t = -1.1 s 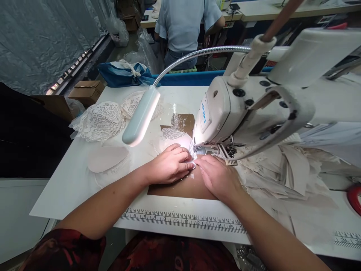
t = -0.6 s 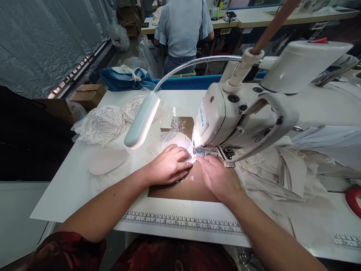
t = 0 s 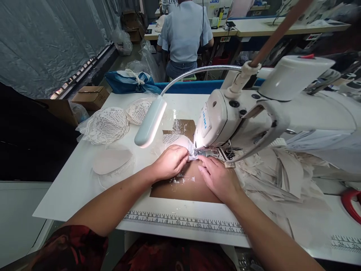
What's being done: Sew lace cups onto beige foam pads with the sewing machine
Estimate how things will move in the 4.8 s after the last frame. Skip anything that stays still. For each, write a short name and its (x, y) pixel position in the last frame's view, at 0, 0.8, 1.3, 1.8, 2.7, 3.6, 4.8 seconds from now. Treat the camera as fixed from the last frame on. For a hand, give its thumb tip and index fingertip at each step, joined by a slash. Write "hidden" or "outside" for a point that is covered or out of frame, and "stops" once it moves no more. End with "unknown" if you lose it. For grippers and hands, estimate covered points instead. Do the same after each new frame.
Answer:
beige foam cup with white lace: (179, 146) (179, 146) (180, 148) (180, 148) (179, 145) (169, 139) (160, 138)
beige foam cup with white lace: (112, 162) (112, 162) (112, 162) (112, 162) (112, 162) (112, 162) (186, 185)
left hand: (189, 157)/(186, 162) (192, 158)/(182, 164) (193, 174)/(188, 170) (191, 173)/(192, 167) (190, 168)/(194, 160) (170, 149)/(172, 145) (182, 160)/(183, 161)
right hand: (202, 165)/(198, 155) (203, 166)/(198, 156) (199, 163)/(198, 164) (204, 172)/(195, 169) (206, 169)/(195, 159) (201, 171)/(195, 164) (201, 178)/(196, 177)

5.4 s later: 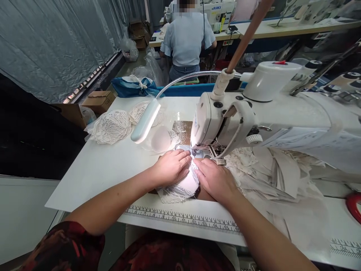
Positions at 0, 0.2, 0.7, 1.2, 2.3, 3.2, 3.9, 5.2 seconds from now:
beige foam cup with white lace: (183, 181) (182, 181) (181, 176) (179, 176) (178, 169) (177, 155) (176, 150) (174, 148)
left hand: (189, 169)/(192, 158) (190, 168)/(193, 155) (191, 176)/(195, 166) (188, 176)/(191, 167) (187, 166)/(194, 159) (185, 161)/(190, 154) (184, 168)/(193, 164) (188, 166)/(192, 156)

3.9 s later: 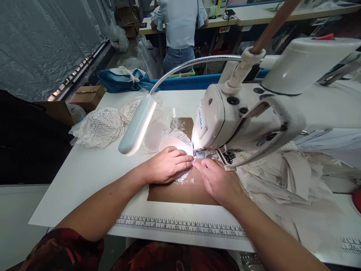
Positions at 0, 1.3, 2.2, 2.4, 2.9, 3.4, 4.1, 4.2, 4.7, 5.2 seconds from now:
beige foam cup with white lace: (175, 151) (173, 149) (172, 144) (171, 144) (173, 163) (172, 162) (171, 160) (171, 157) (171, 152) (168, 145)
left hand: (185, 171)/(195, 166) (189, 169)/(193, 158) (188, 162)/(193, 154) (187, 165)/(188, 151) (192, 179)/(193, 166) (190, 178)/(193, 165) (190, 172)/(195, 164) (189, 170)/(194, 161) (184, 166)/(192, 160) (180, 157)/(188, 150)
right hand: (206, 171)/(192, 162) (205, 175)/(193, 168) (205, 169)/(194, 162) (204, 169)/(195, 163) (210, 172)/(200, 168) (207, 182)/(199, 182) (206, 179)/(198, 178) (207, 178)/(197, 174) (207, 174)/(195, 168) (204, 169)/(193, 161)

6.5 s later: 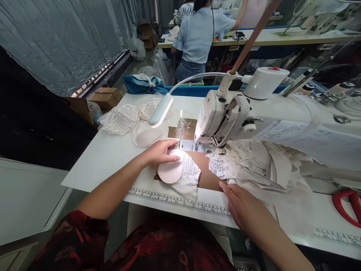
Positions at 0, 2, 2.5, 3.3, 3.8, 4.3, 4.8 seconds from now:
beige foam cup with white lace: (148, 135) (148, 135) (148, 135) (148, 135) (148, 135) (158, 150) (168, 173)
beige foam cup with white lace: (174, 169) (172, 185) (181, 186) (181, 189) (182, 190) (182, 187) (204, 193)
dark metal thread snips: hidden (191, 168) (195, 168) (192, 170) (190, 170) (184, 189) (191, 161)
left hand: (179, 159)/(180, 142) (186, 171)/(189, 169) (177, 168)/(187, 158) (189, 173)/(191, 175) (189, 174)/(190, 178) (167, 147)/(169, 138) (176, 153)/(174, 157)
right hand: (233, 199)/(218, 185) (187, 168)/(186, 160) (187, 171)/(189, 170) (193, 173)/(190, 169) (190, 170)/(188, 171) (194, 188)/(186, 189) (184, 163)/(184, 161)

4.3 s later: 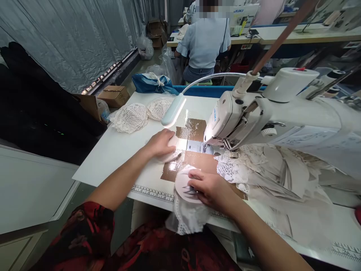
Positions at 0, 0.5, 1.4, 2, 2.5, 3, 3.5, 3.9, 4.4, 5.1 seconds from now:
beige foam cup with white lace: (166, 149) (177, 173) (179, 178) (180, 178) (174, 173) (178, 177) (178, 178) (178, 180) (174, 189) (123, 114)
beige foam cup with white lace: (190, 188) (214, 196) (213, 196) (213, 196) (214, 200) (214, 200) (214, 201) (214, 201) (215, 201) (155, 108)
dark metal thread snips: (191, 190) (199, 162) (197, 163) (198, 161) (199, 158) (203, 160) (194, 161) (193, 161) (225, 189) hidden
left hand: (175, 147)/(177, 137) (184, 154)/(182, 157) (196, 166)/(195, 170) (195, 166)/(195, 170) (181, 161)/(185, 154) (192, 165)/(190, 166) (193, 163)/(191, 167) (196, 168)/(186, 171) (182, 181)/(179, 172) (115, 103)/(117, 99)
right hand: (202, 190)/(194, 190) (193, 164)/(192, 162) (199, 167)/(194, 163) (196, 162)/(194, 157) (193, 162)/(191, 163) (196, 162)/(193, 159) (195, 165)/(191, 162) (193, 165)/(191, 164) (215, 192)/(217, 185) (162, 115)/(160, 99)

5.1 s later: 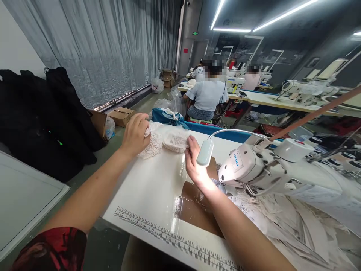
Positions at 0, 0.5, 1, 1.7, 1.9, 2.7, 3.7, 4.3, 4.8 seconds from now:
dark metal thread snips: hidden hidden (261, 254) (272, 262) stops
beige foam pad with loose lace: hidden hidden (320, 238) outside (272, 262) (189, 235) (150, 183) stops
beige foam pad with loose lace: hidden hidden hidden hidden hidden hidden hidden (215, 246) (220, 267)
left hand: (149, 132)/(151, 130) (187, 179)/(190, 165) (311, 236)/(341, 241) outside (291, 254)/(297, 240) (193, 211)/(196, 207) (186, 225)/(193, 194) (206, 249)/(208, 264) (220, 268)/(224, 234)
right hand: (187, 150)/(186, 136) (211, 214)/(201, 203) (255, 253)/(244, 243) unknown

